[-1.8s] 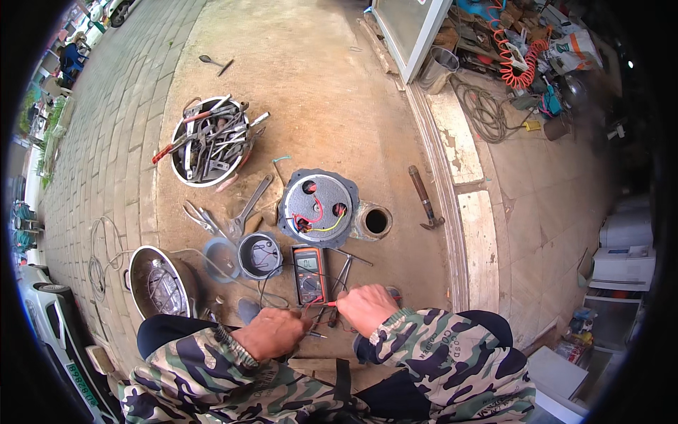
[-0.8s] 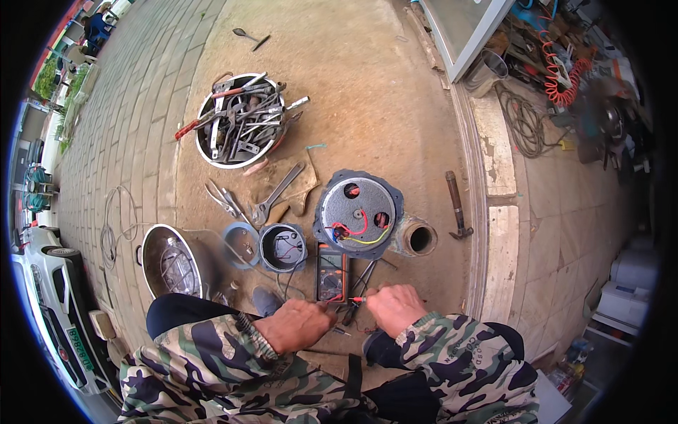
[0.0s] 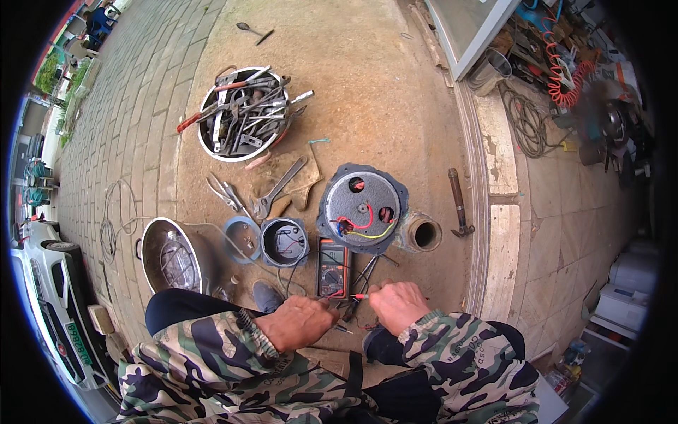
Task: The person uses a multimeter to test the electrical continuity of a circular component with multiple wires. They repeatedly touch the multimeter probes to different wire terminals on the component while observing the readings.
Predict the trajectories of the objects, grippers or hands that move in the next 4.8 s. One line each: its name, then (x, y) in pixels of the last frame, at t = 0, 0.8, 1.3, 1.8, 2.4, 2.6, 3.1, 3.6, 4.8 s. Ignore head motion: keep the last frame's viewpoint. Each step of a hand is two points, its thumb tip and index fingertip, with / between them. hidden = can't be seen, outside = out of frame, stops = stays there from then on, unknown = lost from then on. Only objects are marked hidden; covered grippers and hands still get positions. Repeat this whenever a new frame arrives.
black multimeter probe: (332, 302) (331, 302) (330, 303) (329, 302) (329, 302) (331, 302) (345, 282) (296, 229) (303, 216)
left hand: (322, 322)/(327, 316) (321, 325)/(326, 317) (320, 328)/(326, 316) (319, 323)/(324, 319) (321, 322)/(326, 318) (322, 322)/(329, 317) (333, 295)/(343, 270) (286, 240)/(292, 228) (287, 224)/(297, 209)

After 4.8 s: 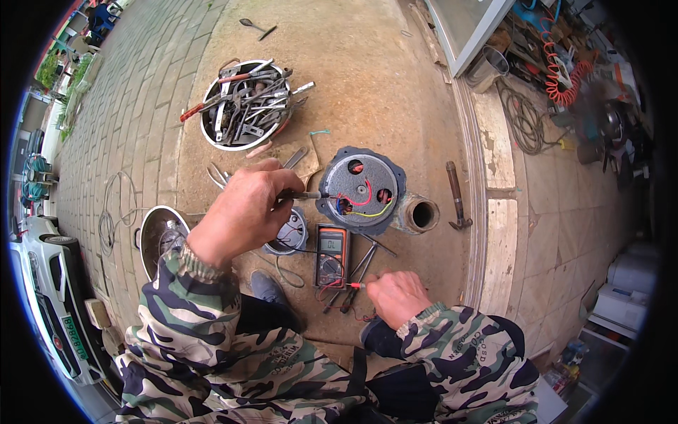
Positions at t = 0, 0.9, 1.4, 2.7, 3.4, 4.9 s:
red multimeter probe: (362, 285) (364, 284) (364, 284) (366, 271) (423, 268) (408, 251)
black multimeter probe: (303, 195) (323, 194) (327, 192) (300, 168) (334, 175) (349, 160)
left hand: (287, 204)/(298, 188) (319, 200)/(322, 193) (324, 198)/(328, 191) (287, 190)/(290, 179) (319, 181)/(319, 176) (343, 167)/(358, 161)
right hand: (376, 298)/(376, 292) (377, 292)/(378, 286) (379, 295)/(379, 286) (378, 283)/(381, 276) (426, 280)/(436, 278) (416, 261)/(417, 253)

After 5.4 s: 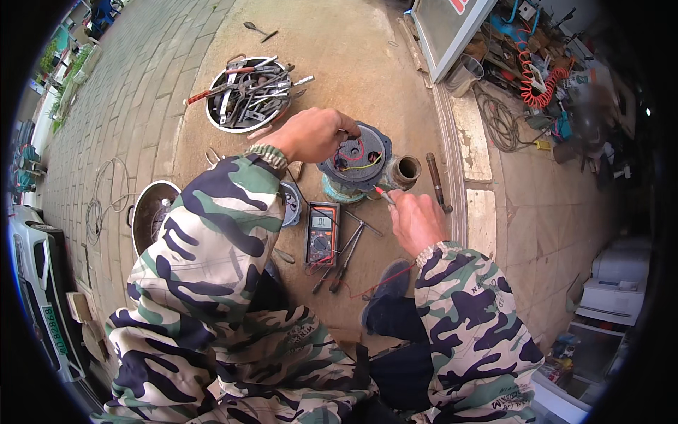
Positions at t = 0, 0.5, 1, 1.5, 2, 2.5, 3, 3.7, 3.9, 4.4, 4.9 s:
red multimeter probe: (387, 197) (381, 202) (389, 188) (386, 189) (388, 189) (341, 249) hidden hidden hidden (403, 193) (391, 189)
black multimeter probe: (347, 134) (355, 132) (356, 136) (356, 135) (360, 136) hidden hidden hidden hidden (359, 139) (359, 142)
left hand: (341, 137)/(355, 133) (347, 136)/(363, 131) (348, 138)/(359, 135) (349, 137)/(359, 134) (350, 140)/(366, 137) (354, 138)/(365, 135) (355, 139)/(366, 139) (355, 140)/(366, 140) (355, 141)/(367, 139) (349, 143)/(362, 139) (349, 143)/(361, 140)
right hand: (394, 206)/(393, 196) (390, 210)/(388, 202) (394, 201)/(394, 187) (392, 200)/(390, 187) (394, 201)/(391, 188) (344, 252)/(348, 243) (322, 248)/(326, 249) (316, 249)/(323, 248) (318, 259)/(324, 258) (407, 205)/(409, 203) (393, 195)/(398, 197)

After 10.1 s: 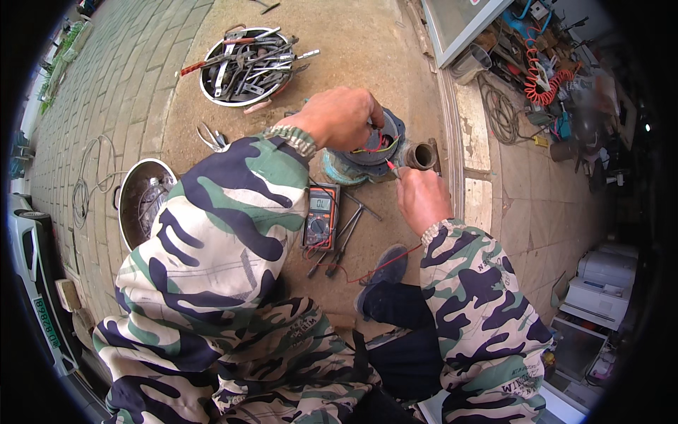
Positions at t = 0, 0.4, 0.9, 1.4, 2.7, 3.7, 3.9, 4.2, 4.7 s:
red multimeter probe: (396, 172) (393, 172) (396, 172) (402, 171) (390, 237) (373, 165) (368, 160) (367, 157) (365, 155)
black multimeter probe: (372, 124) (368, 125) (371, 122) (369, 118) (295, 273) (297, 264) stops
left hand: (358, 129)/(375, 125) (355, 131)/(373, 127) (357, 128)/(373, 124) (360, 127)/(368, 117) (332, 292)/(328, 289) (335, 278)/(333, 275) stops
right hand: (402, 182)/(402, 181) (398, 181)/(401, 180) (399, 181)/(403, 182) (403, 184)/(406, 180) (404, 256)/(407, 249) (388, 185)/(384, 166) (377, 176)/(376, 162) (376, 170)/(375, 159) (371, 168)/(371, 162)

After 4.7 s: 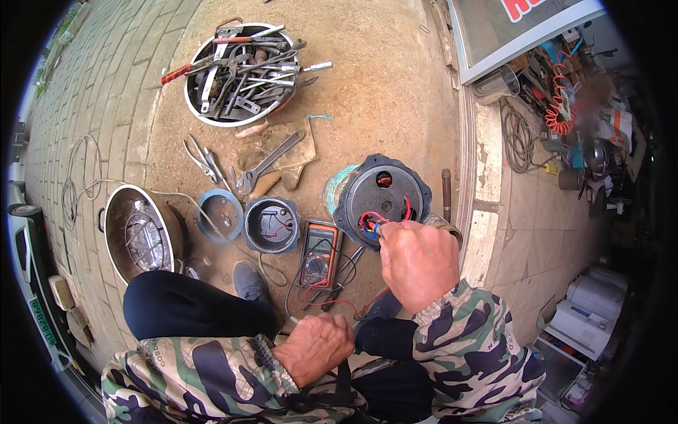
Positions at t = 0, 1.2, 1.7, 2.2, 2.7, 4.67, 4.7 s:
red multimeter probe: (379, 226) (376, 282) (376, 316) (384, 313) (383, 312) (380, 260) (380, 260)
black multimeter probe: (297, 322) (296, 328) (291, 335) (287, 327) stops
left hand: (333, 340)/(331, 334) (334, 347)/(332, 341) (328, 354)/(326, 348) (323, 346)/(320, 340) stops
right hand: (385, 244)/(386, 235) (383, 301)/(386, 287) (382, 335)/(383, 322) (389, 330)/(386, 318) (388, 328)/(386, 314) (386, 283)/(389, 265) (386, 283)/(390, 264)

